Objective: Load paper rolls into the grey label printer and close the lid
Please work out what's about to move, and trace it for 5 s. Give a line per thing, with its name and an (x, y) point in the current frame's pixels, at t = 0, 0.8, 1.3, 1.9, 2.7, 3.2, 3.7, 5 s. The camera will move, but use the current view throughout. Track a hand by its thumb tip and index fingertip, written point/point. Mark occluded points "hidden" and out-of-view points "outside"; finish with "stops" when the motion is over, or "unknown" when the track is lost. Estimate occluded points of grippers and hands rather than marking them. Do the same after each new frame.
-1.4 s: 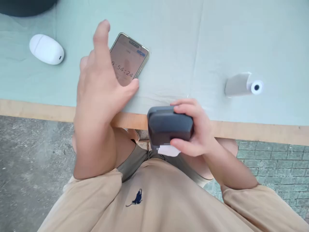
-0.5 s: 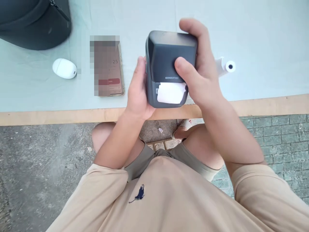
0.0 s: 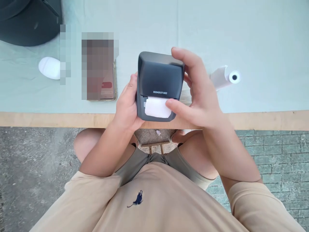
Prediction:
grey label printer: (160, 86) (168, 92) (165, 88) (166, 88) (166, 89) (166, 90) (165, 92) (163, 91)
thick white paper roll with small core: (227, 78) (227, 78) (227, 78) (227, 78) (229, 62) (205, 71) (182, 75) (167, 82)
thin white paper roll with wide black core: (157, 107) (171, 92) (206, 87) (255, 80) stops
left hand: (137, 74)/(155, 72) (158, 87)/(163, 72) (150, 76)/(167, 73) (150, 76)/(168, 74) (152, 80)/(163, 75) (154, 79)/(162, 74) (156, 82)/(162, 72) (152, 80)/(161, 74)
right hand: (166, 101)/(167, 56) (171, 94)/(167, 80) unknown

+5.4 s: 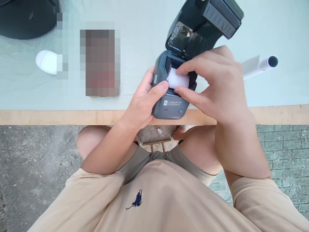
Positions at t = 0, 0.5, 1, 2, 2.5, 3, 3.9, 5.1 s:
grey label printer: (173, 86) (173, 85) (174, 84) (182, 82) (183, 84) (182, 88) (179, 89) (178, 90)
thick white paper roll with small core: (178, 79) (178, 79) (176, 91) (182, 103) (184, 106) (182, 113) (180, 112) (226, 76)
left hand: (166, 76)/(170, 66) (162, 75)/(168, 64) (173, 107)/(160, 62) (180, 118)/(160, 47) (174, 127)/(163, 49) (172, 102)/(170, 62) (160, 73)/(174, 72) (170, 79)/(176, 70)
right hand: (173, 90)/(177, 79) (193, 80)/(180, 71) (207, 69)/(233, 15) (194, 95)/(196, 88) (195, 99)/(195, 95) (194, 101)/(196, 57) (194, 101)/(199, 62) unknown

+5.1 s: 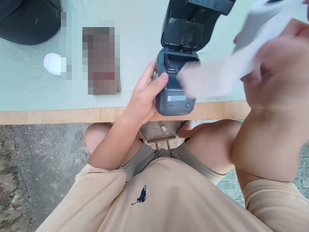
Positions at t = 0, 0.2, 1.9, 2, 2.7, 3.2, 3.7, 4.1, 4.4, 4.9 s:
grey label printer: (177, 82) (177, 80) (181, 82) (178, 84) (176, 82) (180, 78) (181, 83) (182, 82) (179, 76) (179, 77)
thick white paper roll with small core: (230, 64) (241, 56) hidden (224, 66) stops
thin white paper roll with wide black core: (280, 48) (280, 48) hidden (196, 61) (180, 86) (183, 96) (180, 109) (183, 105) (175, 103) (173, 103)
left hand: (167, 71)/(175, 60) (167, 68)/(176, 60) (177, 67)/(180, 60) (171, 69)/(174, 59) (177, 94)/(175, 64) (180, 99)/(172, 60) unknown

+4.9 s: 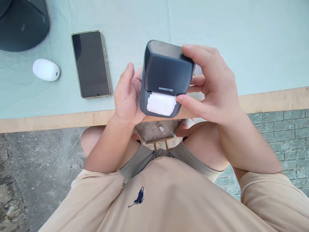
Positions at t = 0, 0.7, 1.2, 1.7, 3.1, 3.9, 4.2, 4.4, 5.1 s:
grey label printer: (166, 79) (168, 82) (170, 83) (170, 82) (169, 82) (167, 83) (168, 83) (172, 84) (173, 85)
thick white paper roll with small core: (209, 66) (209, 66) (209, 66) (209, 66) (215, 59) (169, 86) (170, 89) (173, 92) (172, 110)
thin white paper roll with wide black core: (161, 104) (172, 84) (213, 71) (259, 57) hidden (247, 57) stops
left hand: (132, 57)/(163, 72) (157, 72)/(169, 71) (156, 70)/(169, 74) (156, 68)/(171, 73) (153, 69)/(168, 71) (167, 94)/(162, 72) (167, 101)/(162, 72) (168, 102)/(165, 72) (163, 110)/(165, 71)
right hand: (177, 101)/(177, 52) (177, 83)/(172, 73) unknown

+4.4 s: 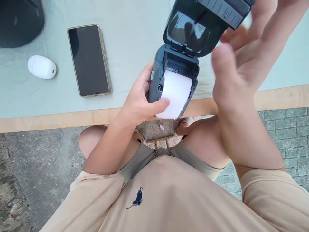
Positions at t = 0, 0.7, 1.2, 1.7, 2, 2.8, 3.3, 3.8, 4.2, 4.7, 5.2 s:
grey label printer: (174, 81) (175, 81) (173, 80) (174, 81) (173, 80) (169, 79) (166, 78) (168, 75) (166, 77) (168, 75) (168, 76)
thick white paper roll with small core: (175, 89) (174, 107) (170, 108) (170, 109) (168, 109) (172, 80) (250, 35) (218, 66) (205, 67) stops
thin white paper roll with wide black core: (258, 48) (258, 48) (258, 48) (258, 48) (258, 48) (258, 48) (258, 48) (258, 48) (258, 48) (254, 48) (206, 54)
left hand: (170, 99)/(166, 67) (165, 108)/(167, 66) (162, 76)/(168, 65) (145, 67)/(164, 70) (148, 65)/(162, 65) (158, 66)/(170, 64) (152, 64)/(163, 63) (152, 59)/(166, 63) (152, 60)/(163, 63) (154, 59)/(166, 63) (155, 60)/(166, 64)
right hand: (216, 51)/outside (187, 93)/(185, 76) (180, 97)/(178, 53) (190, 88)/(185, 50) (182, 109)/(180, 47) (177, 76)/(175, 67) (246, 44)/(236, 27) (197, 83)/(211, 61) (209, 75)/(226, 40) (240, 61)/(269, 14) (192, 68)/(194, 26)

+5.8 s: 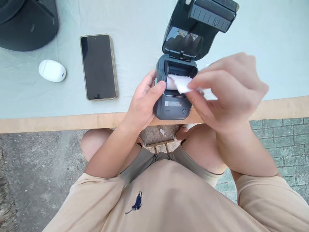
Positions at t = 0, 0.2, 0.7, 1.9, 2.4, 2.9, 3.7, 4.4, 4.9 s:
grey label printer: (175, 87) (175, 86) (179, 82) (182, 85) (179, 89) (178, 88) (180, 87) (180, 87) (175, 91)
thick white paper roll with small core: (209, 92) (209, 92) (209, 92) (209, 92) (209, 92) (209, 92) (209, 92) (249, 71) (186, 76)
thin white paper roll with wide black core: (179, 83) (176, 88) (178, 100) (178, 103) (178, 91) (207, 79) (253, 62) stops
left hand: (165, 75)/(170, 72) (177, 91)/(172, 74) (174, 106)/(169, 71) (152, 66)/(176, 76) (172, 79)/(180, 74) (166, 74)/(176, 75) (170, 72)/(181, 75) (166, 72)/(179, 74) (166, 77)/(176, 78)
right hand: (185, 88)/(189, 90) (178, 110)/(183, 105) (194, 91)/(194, 84) unknown

